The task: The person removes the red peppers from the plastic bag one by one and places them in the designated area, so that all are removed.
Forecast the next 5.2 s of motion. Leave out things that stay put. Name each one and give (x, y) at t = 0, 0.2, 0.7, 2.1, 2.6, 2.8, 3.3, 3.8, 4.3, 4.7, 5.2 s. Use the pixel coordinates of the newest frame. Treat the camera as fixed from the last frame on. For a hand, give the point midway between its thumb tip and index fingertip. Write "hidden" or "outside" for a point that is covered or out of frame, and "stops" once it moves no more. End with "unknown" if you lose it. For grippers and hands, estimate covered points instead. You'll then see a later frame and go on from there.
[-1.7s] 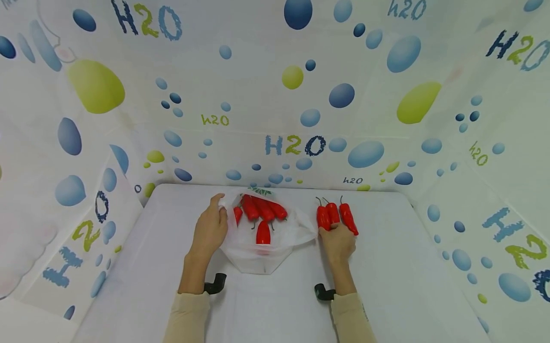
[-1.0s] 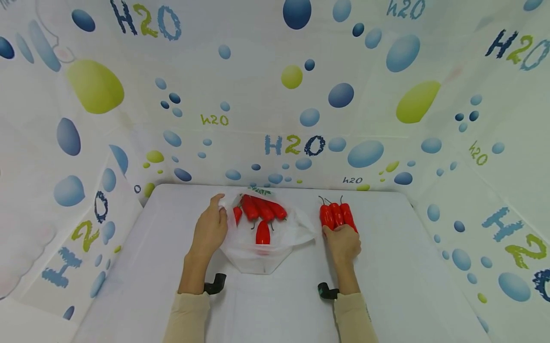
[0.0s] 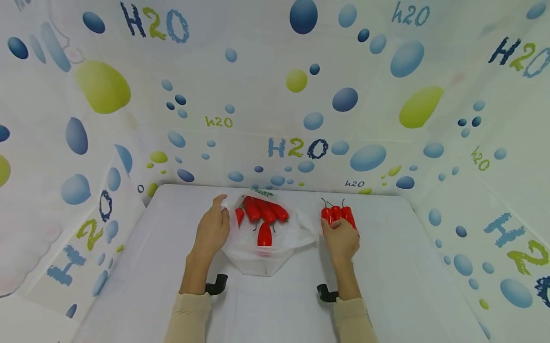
right hand: (321, 225) (316, 221) (293, 216) (244, 225) (237, 225) (236, 228) (233, 227) (233, 225) (227, 229) stops

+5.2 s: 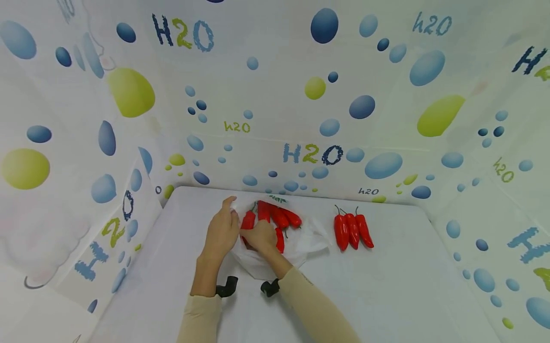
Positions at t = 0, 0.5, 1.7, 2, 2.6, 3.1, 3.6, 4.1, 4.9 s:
red pepper: (247, 227) (255, 224) (270, 228) (273, 228) (281, 226) (286, 227) (293, 226) (301, 226) (318, 224)
right hand: (240, 229) (250, 230) (266, 231) (269, 232) (277, 231) (281, 230) (288, 230) (296, 228) (312, 226)

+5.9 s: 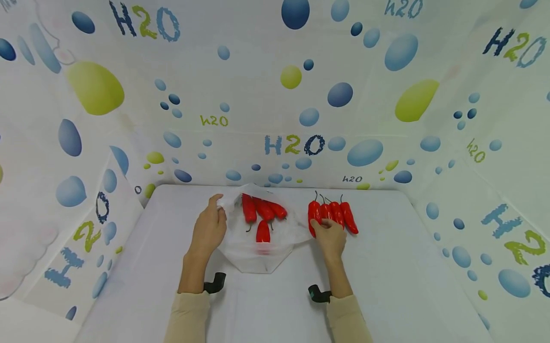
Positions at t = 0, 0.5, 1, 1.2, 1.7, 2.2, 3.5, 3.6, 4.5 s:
red pepper: (315, 218) (317, 221) (321, 222) (326, 223) stops
red pepper: (326, 216) (326, 216) (333, 216) (338, 216) (336, 220) stops
red pepper: (336, 215) (336, 215) (342, 216) (347, 216) stops
right hand: (310, 220) (313, 224) (319, 229) (322, 230) (325, 233) (327, 227) (264, 238) (262, 240) (256, 250)

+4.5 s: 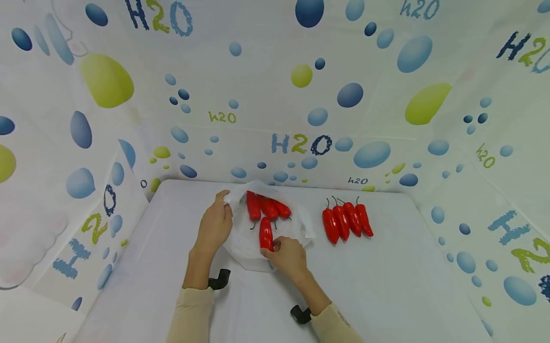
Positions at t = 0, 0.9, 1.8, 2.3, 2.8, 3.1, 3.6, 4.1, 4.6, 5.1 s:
red pepper: (266, 235) (271, 227) (289, 207) (302, 210) (316, 217) (326, 221) (343, 225) (356, 231) (365, 235) (373, 242)
right hand: (261, 248) (264, 241) (281, 223) (294, 226) (309, 232) (318, 236) (336, 239) (350, 243) (362, 246) (370, 252)

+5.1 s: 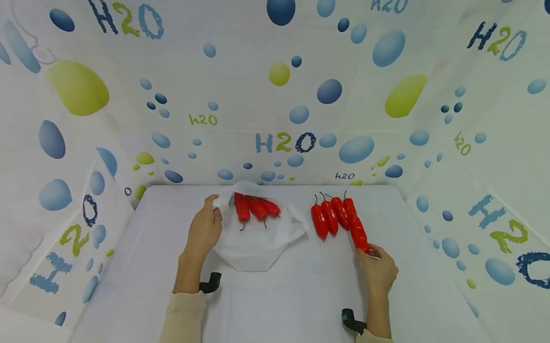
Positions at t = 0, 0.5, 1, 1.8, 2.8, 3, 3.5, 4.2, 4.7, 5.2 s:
right hand: (357, 246) (360, 250) (360, 253) (360, 250) (327, 231) (320, 229) (303, 221) (274, 212) (266, 211) (263, 209)

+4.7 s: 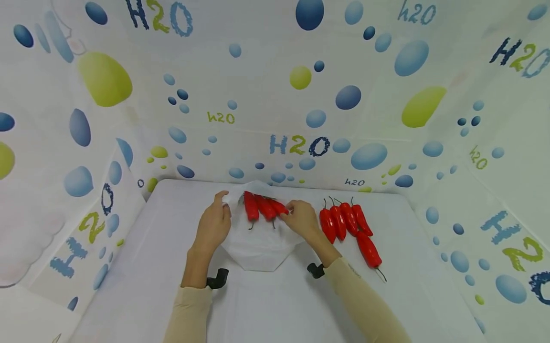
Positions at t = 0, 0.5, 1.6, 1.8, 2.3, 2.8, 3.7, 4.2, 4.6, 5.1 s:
red pepper: (279, 208) (278, 207) (277, 207) (277, 207) (275, 204) (274, 203) (267, 208) (266, 209) (271, 211) (280, 215)
right hand: (277, 211) (274, 210) (274, 211) (274, 210) (274, 208) (274, 208) (266, 212) (266, 216) (271, 217) (280, 222)

